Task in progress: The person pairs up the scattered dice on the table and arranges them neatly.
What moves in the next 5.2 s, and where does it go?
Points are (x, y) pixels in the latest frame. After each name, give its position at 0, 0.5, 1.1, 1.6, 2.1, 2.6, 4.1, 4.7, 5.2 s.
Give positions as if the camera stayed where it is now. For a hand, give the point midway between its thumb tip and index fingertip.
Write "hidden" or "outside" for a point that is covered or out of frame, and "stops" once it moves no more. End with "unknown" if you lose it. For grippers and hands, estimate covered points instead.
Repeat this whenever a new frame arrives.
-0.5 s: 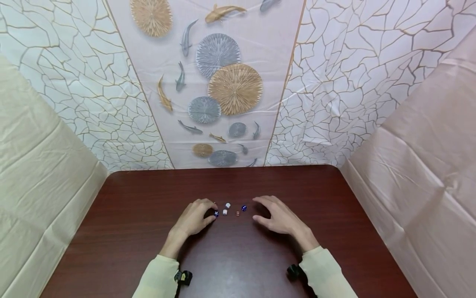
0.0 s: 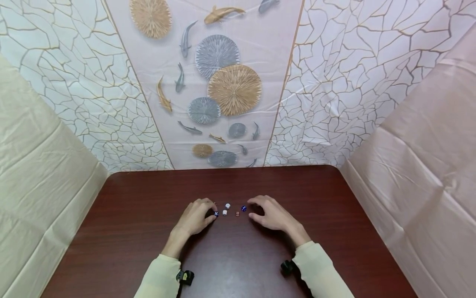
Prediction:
blue die: (216, 214) (216, 214) (218, 220) (220, 227) (221, 236) (223, 243) (224, 250) stops
left hand: (222, 212) (221, 214) (224, 220) (225, 226) (226, 236) (228, 242) (229, 249) stops

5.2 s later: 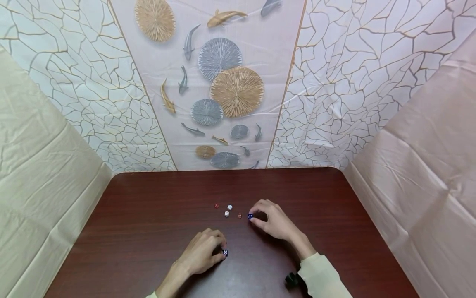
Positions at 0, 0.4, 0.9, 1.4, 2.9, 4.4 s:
blue die: (251, 216) (250, 223) (249, 230) (246, 237) (235, 252) (230, 252)
right hand: (254, 216) (254, 223) (254, 230) (251, 236) (240, 251) (235, 251)

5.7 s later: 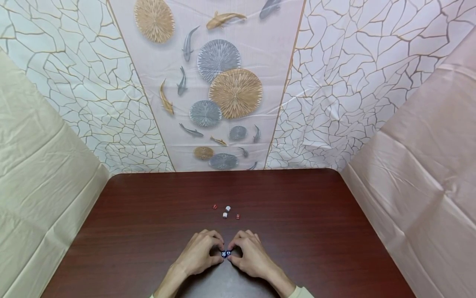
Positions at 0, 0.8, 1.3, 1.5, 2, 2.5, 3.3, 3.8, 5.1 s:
left hand: (229, 254) (231, 253) (229, 246) (227, 241) (224, 228) (222, 219) (228, 214) (230, 214) unknown

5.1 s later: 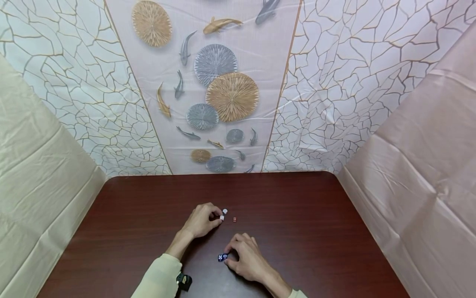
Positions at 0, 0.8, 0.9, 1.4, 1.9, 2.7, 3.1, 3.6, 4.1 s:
white die: hidden (220, 218) (220, 219) (219, 221) (216, 228) (217, 240) (219, 242) stops

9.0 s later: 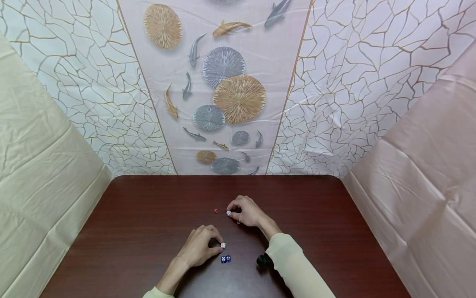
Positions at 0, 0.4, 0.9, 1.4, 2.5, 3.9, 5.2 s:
white die: (228, 213) (229, 213) (231, 211) (234, 215) (232, 245) (228, 246) (228, 246)
right hand: (233, 211) (234, 211) (236, 210) (238, 216) (237, 245) stops

